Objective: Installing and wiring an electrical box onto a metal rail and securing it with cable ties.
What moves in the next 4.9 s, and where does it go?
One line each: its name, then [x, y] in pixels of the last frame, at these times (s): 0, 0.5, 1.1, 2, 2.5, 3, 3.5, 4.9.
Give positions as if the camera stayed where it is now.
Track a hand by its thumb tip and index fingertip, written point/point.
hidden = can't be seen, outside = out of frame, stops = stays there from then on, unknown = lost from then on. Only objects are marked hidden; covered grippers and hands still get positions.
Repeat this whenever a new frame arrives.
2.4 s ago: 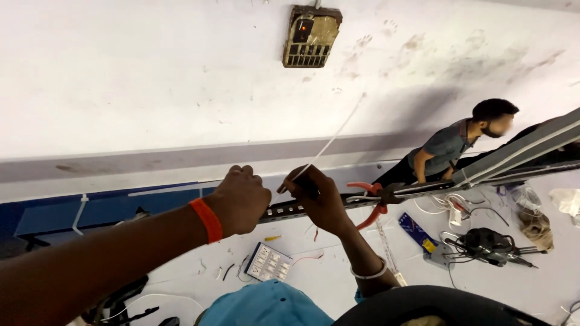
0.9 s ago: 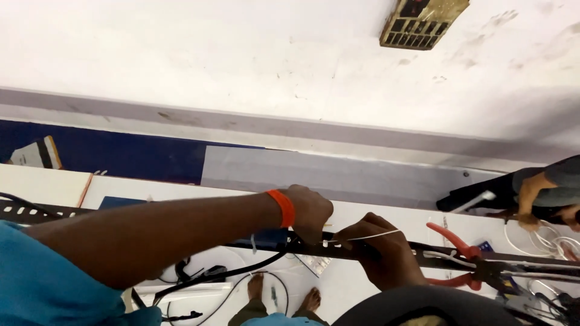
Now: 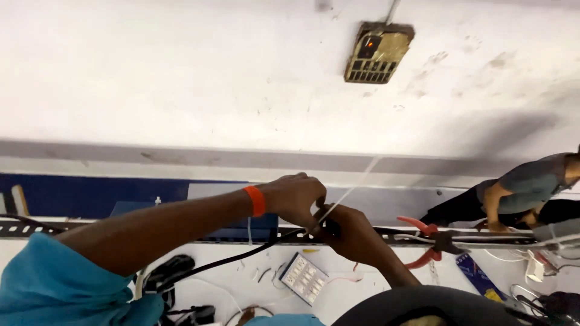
white cable tie: [343, 197] [338, 184] [320, 182] [305, 185] [300, 167] [296, 169] [299, 178] [288, 239]
black electrical tape roll: [331, 228] [327, 219] hidden hidden hidden hidden [312, 221] [289, 271]
left hand: [321, 234]/[314, 210] [325, 206]/[320, 198] [316, 200]/[307, 193] [292, 203]/[289, 198] [295, 200]/[285, 195] [288, 194]/[287, 186] [297, 195]/[285, 184] [262, 210]/[267, 206]
right hand: [317, 231]/[318, 223] [307, 230]/[314, 224] [330, 229]/[328, 212] [291, 218]/[290, 212] [300, 178]/[297, 176] [302, 165]/[297, 157] [301, 219]/[297, 208] [280, 262]/[275, 269]

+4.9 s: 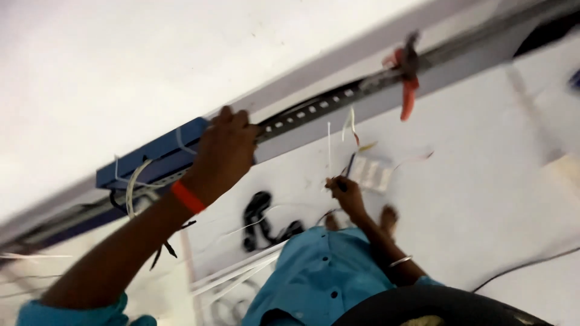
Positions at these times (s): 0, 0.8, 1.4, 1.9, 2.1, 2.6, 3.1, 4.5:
white cable tie: [329, 156] [338, 182] [349, 214] [328, 169] [324, 167] [311, 162] [312, 177] [332, 177]
black electrical tape roll: [342, 186] [350, 192] [361, 199] [349, 185] [344, 180] [331, 165] hidden hidden
left hand: [253, 147]/[255, 141] [191, 180]/[191, 158] [282, 136]/[275, 126] [288, 128]/[276, 118] [292, 121]/[279, 118] [278, 133]/[278, 120] [286, 101]/[277, 94] [303, 120]/[299, 102]
right hand: [328, 180]/[328, 188] [406, 210]/[404, 193] [345, 190]/[338, 181] [314, 149]/[310, 145] [306, 143]/[303, 140] [309, 160]/[308, 160] [297, 144]/[296, 142] [319, 160]/[313, 162]

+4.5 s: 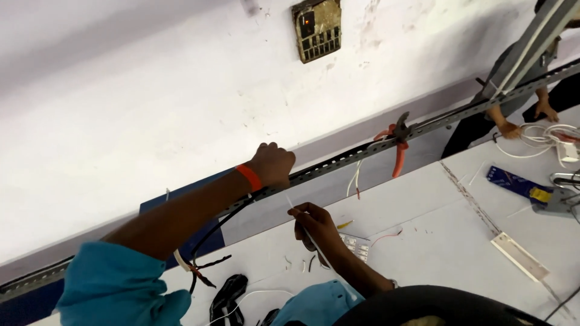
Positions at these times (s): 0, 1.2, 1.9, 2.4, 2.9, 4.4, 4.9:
white cable tie: [304, 228] [289, 188] [297, 175] [294, 179] [297, 179] [301, 176] [302, 173]
left hand: [283, 186]/[280, 174] [267, 146]/[264, 142] [298, 168]/[291, 162] [292, 172]/[293, 166] [295, 173]/[295, 166] [296, 172]/[294, 165] [289, 170]/[298, 164]
right hand: [296, 211]/[290, 215] [311, 228]/[303, 220] [307, 170]/[310, 161] [303, 170]/[304, 164] [305, 172]/[306, 167] [304, 164]/[307, 160] [306, 165]/[305, 158]

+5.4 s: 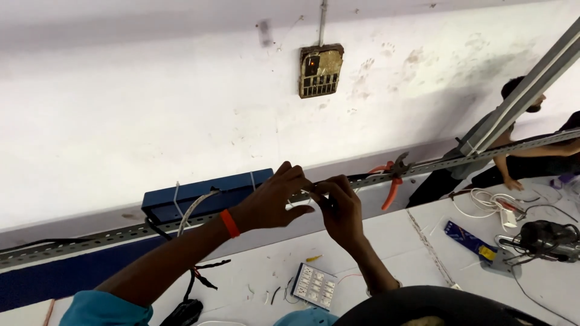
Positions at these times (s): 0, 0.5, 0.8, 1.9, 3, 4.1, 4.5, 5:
white cable tie: [304, 195] [313, 192] [316, 192] [326, 168] [314, 221] [324, 198] [326, 200] [296, 178]
black electrical tape roll: [328, 203] [338, 201] [345, 199] hidden hidden hidden hidden hidden
left hand: [307, 206]/[311, 194] [305, 198]/[298, 195] [296, 193]/[289, 191] [282, 194]/[281, 194] [269, 201]/[265, 200] [251, 213]/[249, 207] [254, 214]/[254, 210] [263, 224]/[263, 222]
right hand: [315, 194]/[315, 190] [317, 193]/[321, 191] [327, 190]/[332, 188] [319, 161]/[311, 168] [308, 186]/[309, 185] [298, 194]/[295, 193] [308, 193]/[305, 197] [293, 173]/[299, 178]

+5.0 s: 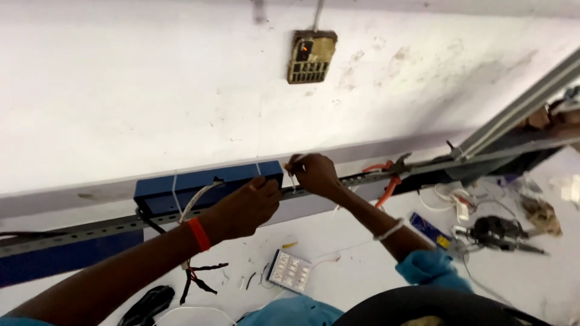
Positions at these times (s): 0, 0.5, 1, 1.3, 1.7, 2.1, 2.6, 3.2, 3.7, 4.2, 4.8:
white cable tie: [295, 168] [308, 139] stops
bundle of black and white wires: [188, 263] [188, 263] [188, 263] [188, 263] [188, 263] [188, 263] [175, 242] [157, 256] [166, 252] [163, 248] [151, 234]
black electrical tape roll: hidden hidden [311, 260] [309, 265] [302, 257] [311, 234] hidden hidden hidden hidden hidden
left hand: [257, 213]/[258, 211] [268, 233]/[270, 223] [303, 263]/[307, 277] [296, 260]/[305, 264] [280, 258]/[280, 261] [185, 234]/[132, 226] [168, 221]/[180, 197] [162, 239]/[161, 228] [176, 252]/[181, 238] [179, 251]/[167, 243] [147, 235]/[142, 229]
right hand: [288, 163]/[293, 169] [409, 183]/[398, 174] [319, 263]/[305, 245] [302, 269]/[302, 244] [297, 254]/[295, 248] [300, 236]/[295, 224] [240, 226]/[230, 197] [201, 239]/[163, 225] [199, 246]/[179, 228] [193, 234]/[186, 225] [173, 237]/[190, 224]

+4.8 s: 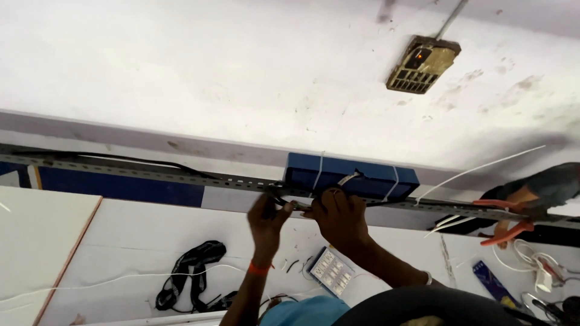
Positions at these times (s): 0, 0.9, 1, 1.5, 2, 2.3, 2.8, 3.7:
bundle of black and white wires: [295, 205] [306, 204] [308, 205] [310, 205] [305, 201] [304, 198] [304, 197] [310, 202]
left hand: [286, 203]/[280, 196] [295, 210]/[287, 191] [295, 212]/[288, 193] [298, 215]/[289, 197] [299, 219]/[285, 198] [301, 219]/[278, 191] [297, 216]/[282, 192] [292, 206]/[282, 197]
right hand: [305, 212]/[323, 206] [310, 219]/[322, 209] [313, 222]/[326, 205] [313, 235]/[323, 213] [310, 216]/[321, 200] [312, 213]/[321, 202] stops

